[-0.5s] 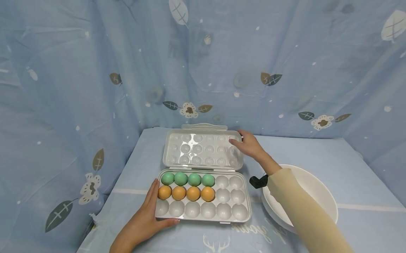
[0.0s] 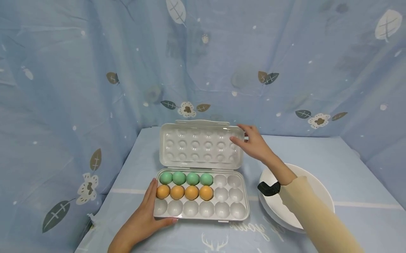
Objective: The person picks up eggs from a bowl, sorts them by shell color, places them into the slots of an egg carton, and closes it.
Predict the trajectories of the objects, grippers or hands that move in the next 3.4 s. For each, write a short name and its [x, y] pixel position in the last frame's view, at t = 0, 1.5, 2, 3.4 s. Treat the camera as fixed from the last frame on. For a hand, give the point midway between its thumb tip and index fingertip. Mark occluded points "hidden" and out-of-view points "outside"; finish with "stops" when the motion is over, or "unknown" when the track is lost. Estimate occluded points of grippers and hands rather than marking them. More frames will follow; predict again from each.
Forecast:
white plastic egg carton lid: [201, 145] [200, 171] [197, 181] [200, 192]
left hand: [164, 198] [161, 196] [154, 185] [176, 206]
right hand: [232, 131] [239, 179] [232, 194] [213, 209]

